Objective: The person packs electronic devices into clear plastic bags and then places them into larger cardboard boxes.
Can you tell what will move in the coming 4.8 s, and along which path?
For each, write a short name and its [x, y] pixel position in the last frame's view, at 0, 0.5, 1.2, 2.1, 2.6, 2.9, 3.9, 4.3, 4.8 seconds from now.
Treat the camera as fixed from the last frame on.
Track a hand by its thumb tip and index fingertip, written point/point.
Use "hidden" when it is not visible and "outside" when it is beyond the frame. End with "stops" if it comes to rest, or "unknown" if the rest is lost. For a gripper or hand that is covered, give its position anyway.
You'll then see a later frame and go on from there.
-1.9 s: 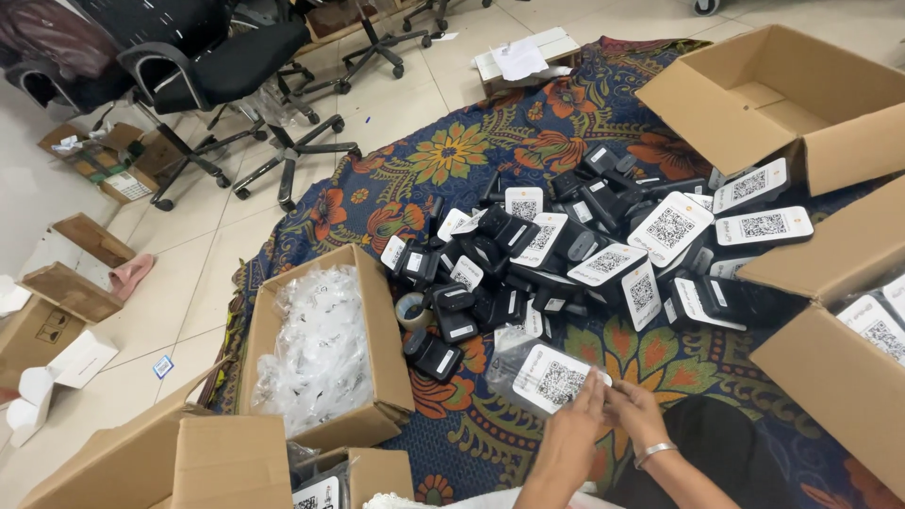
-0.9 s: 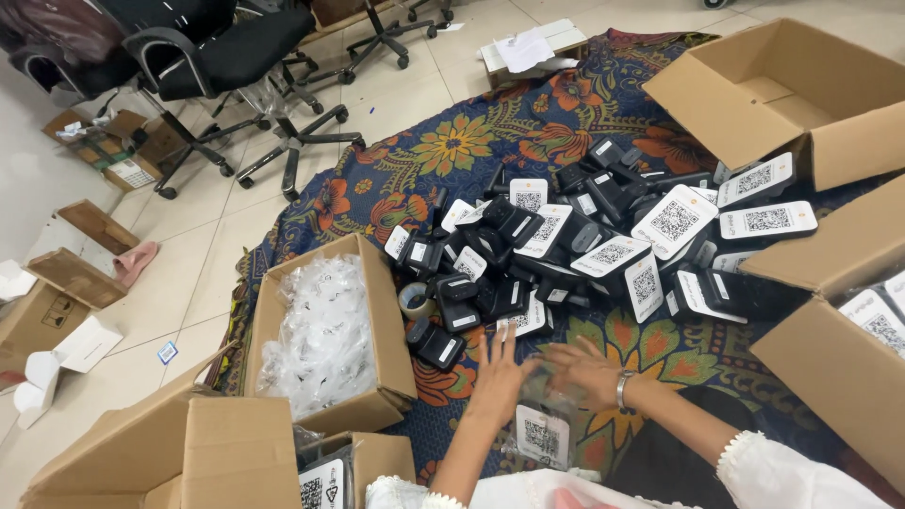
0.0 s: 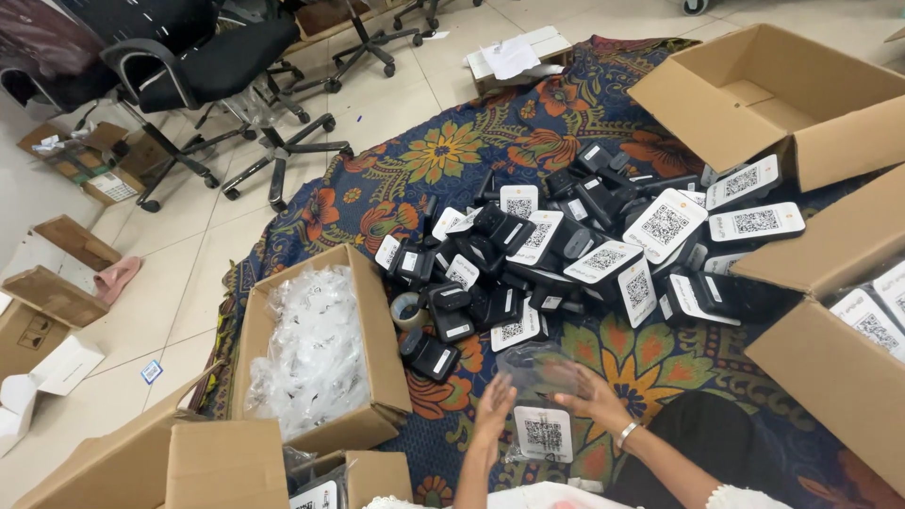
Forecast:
black device with white QR-code face: [543, 433] [547, 440] [546, 443] [855, 296] outside outside outside hidden hidden
clear plastic bag: [540, 403] [546, 421] [544, 437] [845, 293] [903, 304] outside outside hidden hidden
left hand: [514, 387]/[500, 371] [531, 392]/[530, 384] [545, 427]/[534, 408] [799, 303]/[755, 278] [843, 302]/[850, 280] [857, 314]/[860, 292] [542, 363]/[522, 335] [402, 368]/[376, 358] [396, 376]/[382, 376]
right hand: [557, 397]/[563, 361] [542, 392]/[537, 367] [532, 399]/[534, 386] [891, 325]/[858, 316] [888, 358]/[896, 362] [882, 363]/[896, 353] [583, 395]/[574, 376] [423, 396]/[413, 382] [326, 332]/[304, 324]

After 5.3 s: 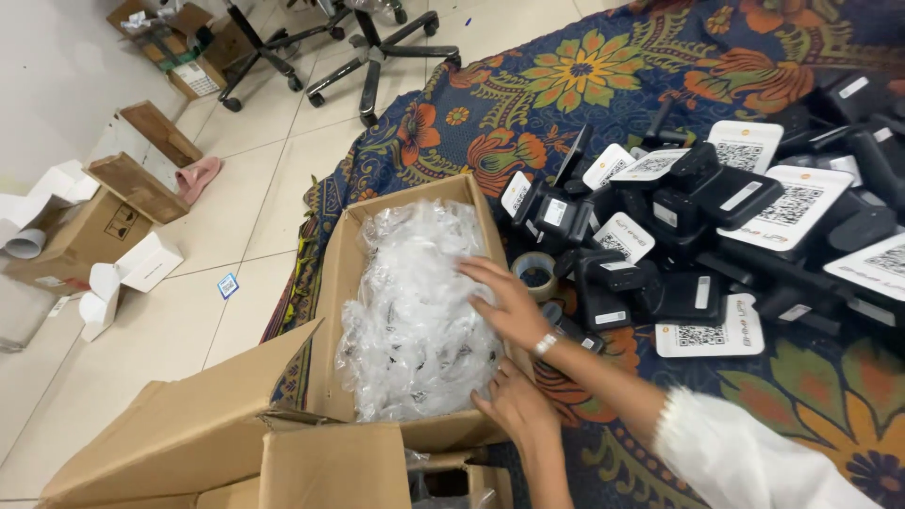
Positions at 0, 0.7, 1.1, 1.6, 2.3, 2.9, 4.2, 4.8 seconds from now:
black device with white QR-code face: [573, 336] [573, 336] [573, 336] [573, 336] [573, 336] [573, 336] [573, 336] [540, 335]
clear plastic bag: [450, 294] [732, 450] [725, 459] [718, 453] [710, 490] [741, 479] [721, 471] [563, 431]
left hand: [519, 372]/[506, 359] [657, 398]/[690, 407] [642, 397]/[647, 398] [602, 390]/[612, 396] [661, 422]/[655, 422] [652, 408]/[645, 412] [682, 475]/[696, 460] [527, 455]/[513, 410]
right hand: [475, 302]/[460, 269] [844, 465]/[799, 439] [858, 497]/[850, 479] [856, 478]/[840, 487] [770, 468]/[727, 489] [875, 493]/[831, 446] [813, 461]/[736, 439] [559, 382]/[564, 347]

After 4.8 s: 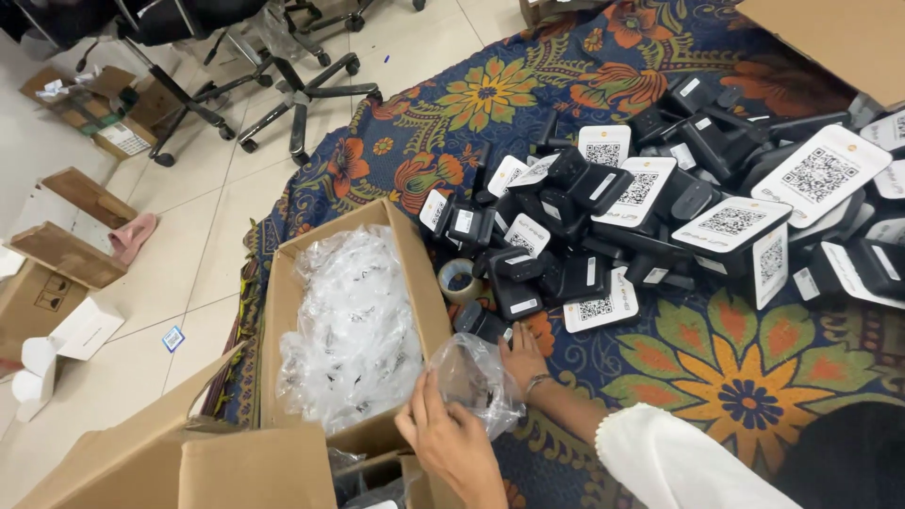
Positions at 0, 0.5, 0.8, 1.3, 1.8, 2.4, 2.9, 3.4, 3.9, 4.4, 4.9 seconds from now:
black device with white QR-code face: [484, 325] [518, 348] [583, 402] [679, 393] [711, 416] [711, 426] [659, 387] [611, 412] [634, 428] stops
clear plastic bag: [477, 382] [505, 382] [539, 392] [563, 404] [625, 402] [661, 389] [646, 386] [610, 402] [639, 411] [634, 392] [627, 409]
left hand: [449, 407]/[433, 371] [481, 376]/[467, 354] [521, 387]/[515, 346] [567, 405]/[566, 363] [612, 412]/[641, 352] [635, 421]/[666, 352] [753, 484]/[773, 407] [670, 419]/[650, 352] [613, 369]/[632, 345] [564, 351]/[546, 311] [604, 368]/[611, 367]
right hand: [502, 362]/[502, 330] [529, 389]/[529, 355] [589, 429]/[605, 390] [684, 416]/[685, 400] [752, 415]/[717, 393] [719, 411]/[709, 388] [689, 392]/[687, 383] [627, 388]/[615, 369] [710, 419]/[661, 389] [718, 332]/[730, 299] [643, 381]/[630, 370]

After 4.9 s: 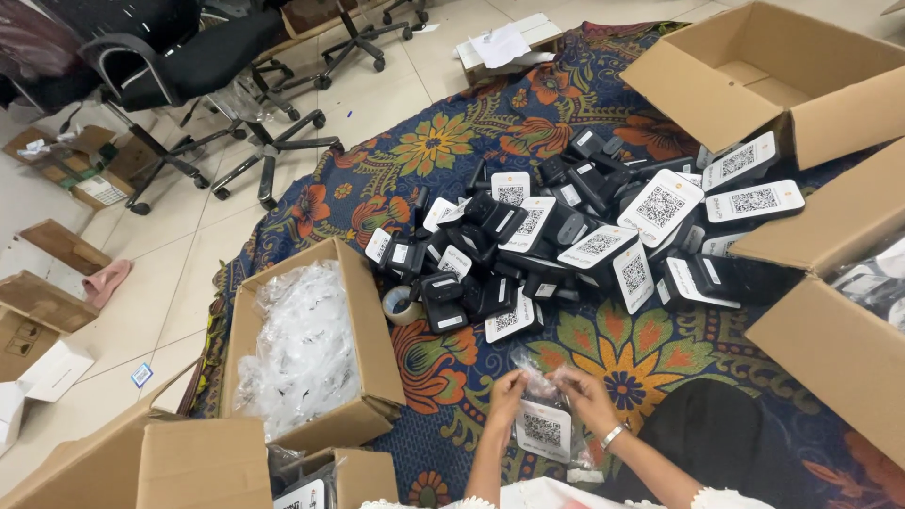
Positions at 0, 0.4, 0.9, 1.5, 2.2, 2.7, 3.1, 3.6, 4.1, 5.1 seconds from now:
black device with white QR-code face: [543, 428] [544, 438] [549, 430] [715, 310] outside outside outside outside hidden hidden
clear plastic bag: [543, 410] [542, 420] [549, 424] [708, 301] outside outside outside outside hidden hidden
left hand: [525, 377]/[533, 375] [523, 386]/[514, 367] [556, 423]/[543, 389] [675, 331]/[645, 307] outside outside/[902, 262] [901, 305]/[888, 256] [606, 307]/[600, 281] [378, 379]/[362, 366] [333, 388]/[295, 377]
right hand: [557, 385]/[547, 376] [541, 393]/[532, 369] [548, 375]/[549, 379] [719, 324]/[729, 296] outside outside outside [612, 294]/[613, 276] [403, 394]/[376, 369] [368, 414]/[352, 391]

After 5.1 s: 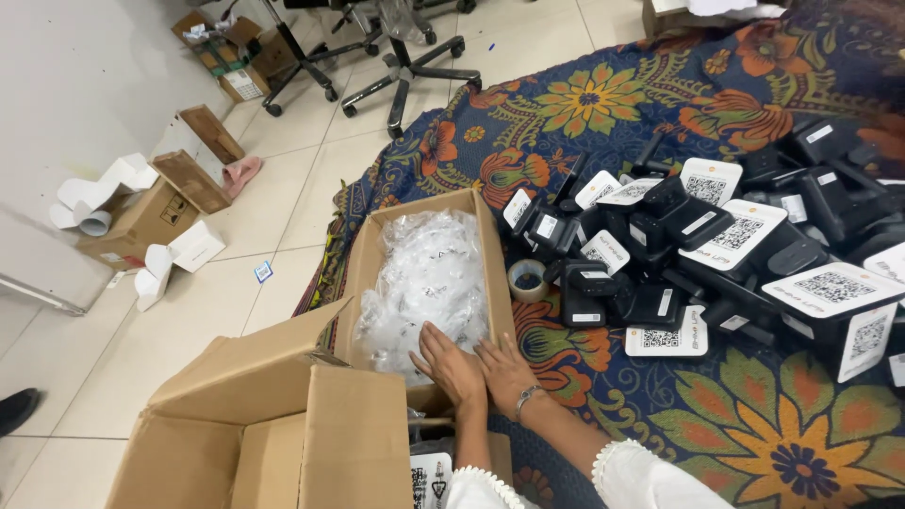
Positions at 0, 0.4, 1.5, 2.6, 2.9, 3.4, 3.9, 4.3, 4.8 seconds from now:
black device with white QR-code face: [735, 308] [735, 308] [735, 308] [711, 396] [746, 407] [718, 395] [704, 394] [704, 397] [689, 456]
clear plastic bag: [427, 328] [502, 330] [693, 438] [653, 380] [661, 380] [676, 383] [677, 378] [694, 397] [690, 434]
left hand: [459, 346]/[425, 324] [559, 377]/[547, 336] [677, 431]/[643, 400] [639, 400]/[633, 349] [624, 389]/[634, 360] [656, 388]/[680, 341] [756, 460]/[784, 414] outside/[794, 445] [691, 434]/[693, 395]
right hand: [488, 383]/[475, 353] [555, 412]/[550, 382] [740, 423]/[724, 423] [736, 430]/[735, 432] [780, 445]/[770, 433] [784, 411]/[771, 390] [755, 416]/[749, 398] [741, 406]/[735, 418] [672, 399]/[669, 396]

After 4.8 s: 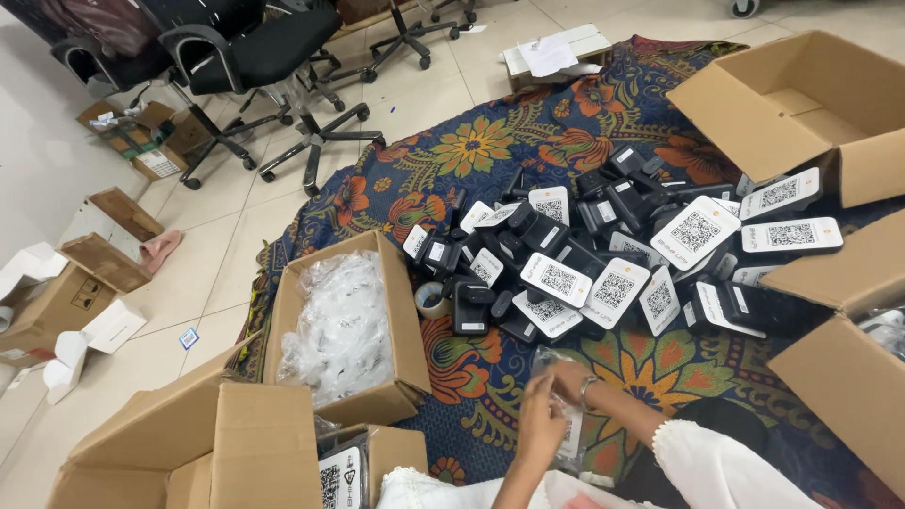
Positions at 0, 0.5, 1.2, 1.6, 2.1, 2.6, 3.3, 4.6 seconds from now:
black device with white QR-code face: [563, 428] [548, 422] [549, 412] [549, 420] [550, 416] [550, 405] [836, 322] outside
clear plastic bag: [561, 410] [551, 403] [548, 383] [549, 399] [548, 398] [551, 400] [847, 309] outside
left hand: [552, 406]/[550, 374] [521, 367]/[529, 364] [524, 376]/[508, 351] [539, 375]/[545, 369] [534, 368]/[519, 350] [542, 400]/[529, 371] [781, 352]/[754, 326] outside
right hand: [551, 387]/[550, 385] [599, 400]/[583, 390] [566, 388]/[582, 353] [556, 382]/[548, 370] [550, 384]/[549, 378] [571, 373]/[567, 375] [823, 332]/[829, 295] outside

